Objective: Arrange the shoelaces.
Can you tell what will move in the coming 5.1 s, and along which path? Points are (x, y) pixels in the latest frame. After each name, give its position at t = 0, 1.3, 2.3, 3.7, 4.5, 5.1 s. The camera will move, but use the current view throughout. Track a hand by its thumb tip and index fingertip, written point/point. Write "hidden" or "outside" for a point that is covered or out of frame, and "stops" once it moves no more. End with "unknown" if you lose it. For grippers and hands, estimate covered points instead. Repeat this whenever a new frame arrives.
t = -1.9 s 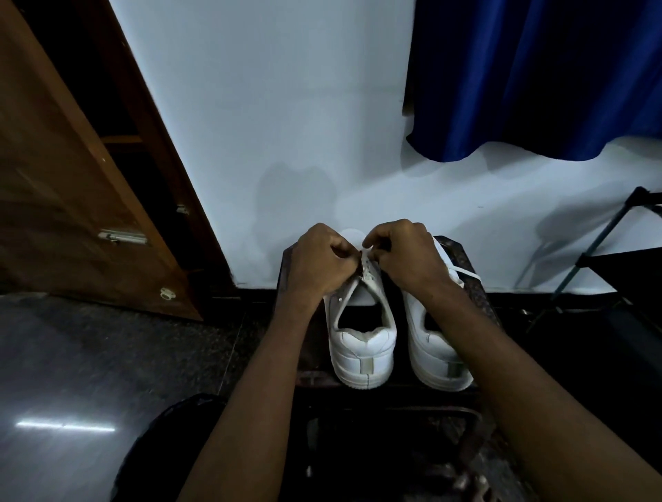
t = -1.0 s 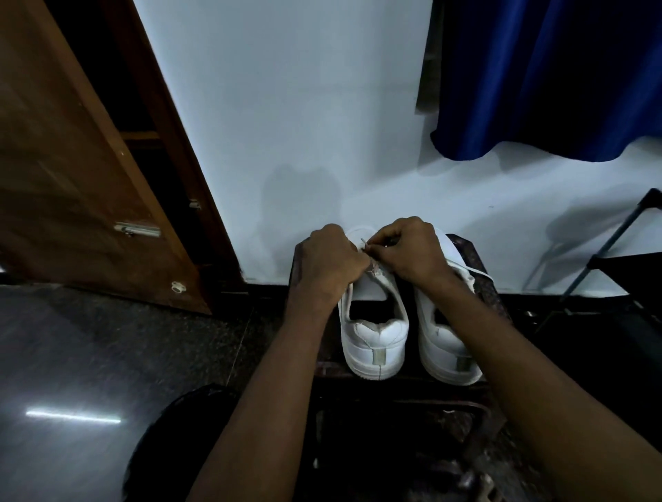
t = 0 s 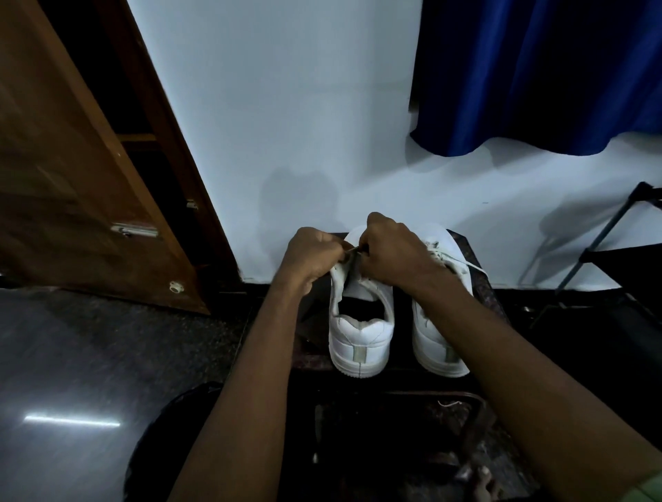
white shoelace: (352, 249) (337, 252) (343, 235) (331, 235) (337, 244) (376, 220)
left hand: (343, 261)/(352, 253) (310, 224)/(314, 237) (322, 203)/(328, 224) (310, 195)/(304, 217) (319, 200)/(318, 224) (352, 189)/(351, 222)
right hand: (363, 254)/(376, 254) (362, 256)/(364, 246) (363, 256)/(364, 246) (361, 256)/(364, 246) (366, 245)/(371, 236) (413, 185)/(403, 183)

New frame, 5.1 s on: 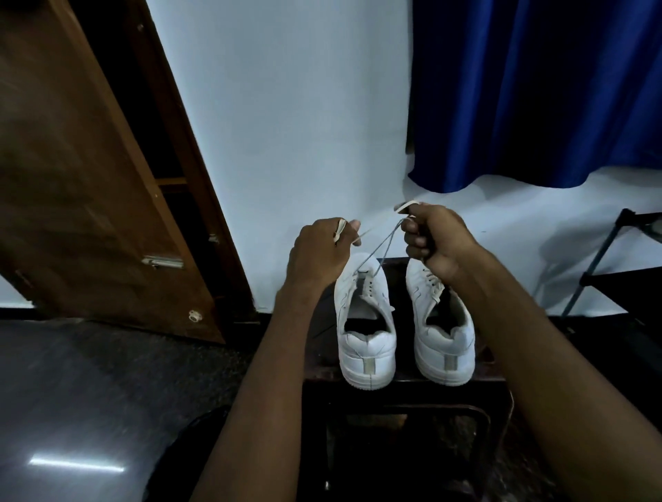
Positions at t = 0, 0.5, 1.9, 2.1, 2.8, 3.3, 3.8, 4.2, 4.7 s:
white shoelace: (376, 244) (370, 238) (384, 259) (389, 267) (378, 255) (374, 254) (374, 249) (380, 265) (369, 257)
left hand: (355, 218)/(354, 247) (367, 229)/(376, 229) (359, 228)/(362, 242) (377, 234)/(376, 246) (377, 225)/(382, 236) (343, 219)/(345, 246) (344, 221)/(351, 238) (381, 236)/(381, 253) (340, 234)/(345, 228)
right hand: (406, 215)/(398, 213) (365, 242)/(372, 258) (393, 238)/(389, 221) (382, 240)/(379, 221) (387, 246)/(381, 242) (380, 248)/(386, 242) (388, 247)/(388, 236) (381, 250)/(378, 243) (387, 242)/(372, 248)

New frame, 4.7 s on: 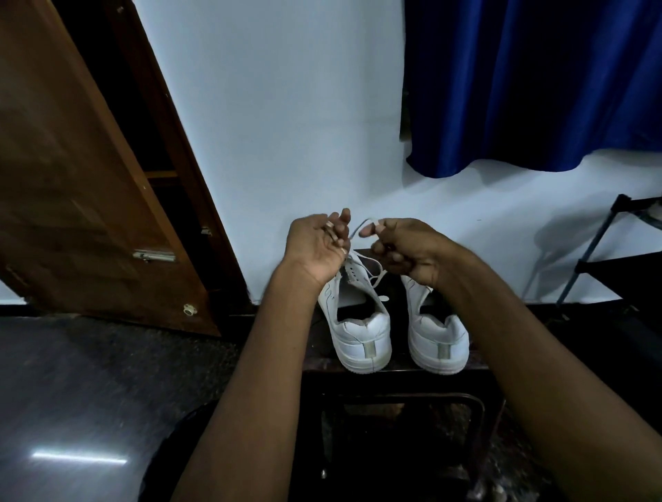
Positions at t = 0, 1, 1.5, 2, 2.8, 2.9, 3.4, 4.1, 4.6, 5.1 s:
white shoelace: (362, 246) (355, 247) (353, 251) (367, 244) (370, 223) (371, 223) (373, 207) (376, 229) (386, 227) (380, 207)
left hand: (332, 223)/(337, 217) (356, 225)/(352, 202) (363, 229)/(353, 208) (361, 230)/(370, 214) (366, 219)/(372, 225) (367, 219)/(374, 230) (361, 204)/(369, 208) (380, 215)/(382, 209) (363, 249)/(363, 217) (359, 196)/(367, 221)
right hand: (380, 231)/(365, 237) (357, 247)/(356, 245) (357, 247)/(354, 257) (384, 251)/(380, 261) (380, 222)/(373, 214) (375, 220)/(371, 212) (390, 189)/(384, 194) (389, 186)/(387, 194) (420, 182)/(417, 190) (426, 165)/(429, 172)

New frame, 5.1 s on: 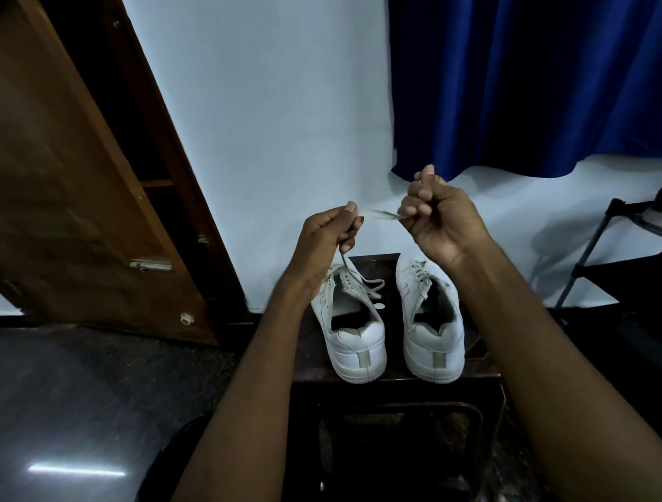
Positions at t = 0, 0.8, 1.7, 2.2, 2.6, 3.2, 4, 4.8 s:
white shoelace: (372, 215) (351, 220) (365, 205) (378, 215) (375, 220) (391, 205) (390, 269) (351, 228)
left hand: (351, 205)/(359, 230) (332, 200)/(346, 226) (365, 285)/(346, 254) (360, 284)/(346, 262) (379, 292)/(364, 278) (372, 261)/(362, 264) (365, 221)/(375, 230) (337, 213)/(342, 227)
right hand: (417, 173)/(420, 181) (388, 185)/(405, 214) (390, 164)/(375, 188) (389, 177)/(386, 196) (372, 191)/(386, 200) (412, 163)/(412, 166) (413, 243)/(403, 210) (364, 225)/(363, 241)

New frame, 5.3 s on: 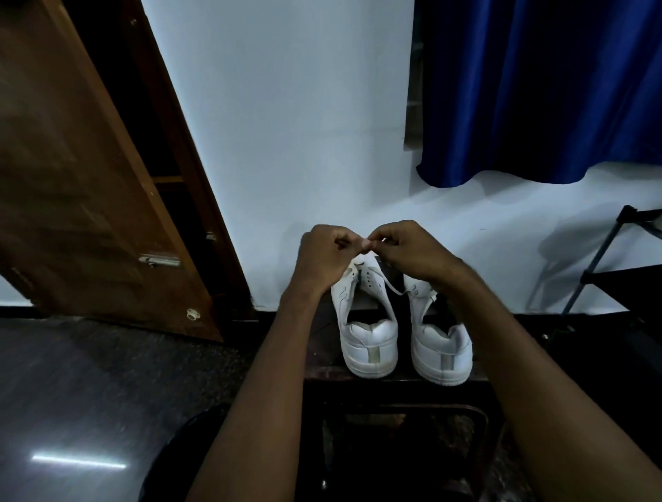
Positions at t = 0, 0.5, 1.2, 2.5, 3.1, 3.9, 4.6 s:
left hand: (366, 241)/(364, 246) (370, 255)/(369, 247) (353, 275)/(359, 271) (363, 271)/(368, 266) (369, 271)/(373, 263) (348, 278)/(352, 271) (344, 235)/(353, 229)
right hand: (371, 243)/(367, 257) (380, 254)/(369, 262) (381, 276)/(382, 280) (392, 283)/(376, 275) (386, 275)/(377, 270) (391, 275)/(388, 275) (393, 262)/(392, 268)

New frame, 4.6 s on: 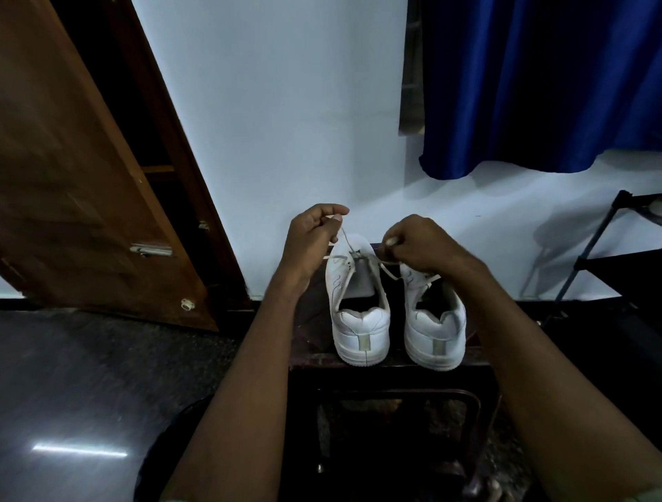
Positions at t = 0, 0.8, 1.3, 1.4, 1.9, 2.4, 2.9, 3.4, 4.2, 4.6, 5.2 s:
white shoelace: (354, 253) (383, 257) (379, 237) (394, 231) (398, 243) (392, 266) (367, 252) (370, 204) (407, 218) (397, 206) (371, 231)
left hand: (337, 220)/(346, 214) (368, 278)/(370, 239) (352, 267)/(356, 243) (352, 267)/(355, 244) (347, 266)/(353, 246) (351, 239)/(357, 238) (355, 248)/(368, 242) (346, 193)/(352, 200) (402, 220)/(405, 225) (350, 195)/(360, 217) (367, 216)/(364, 252)
right hand: (387, 248)/(385, 255) (387, 210)/(396, 214) (400, 216)/(398, 219) (404, 209)/(405, 213) (383, 195)/(397, 223) (402, 241)/(403, 243) (380, 256)/(383, 249) (394, 209)/(394, 212) (415, 202)/(428, 180) (442, 212)/(454, 191) (370, 225)/(366, 228)

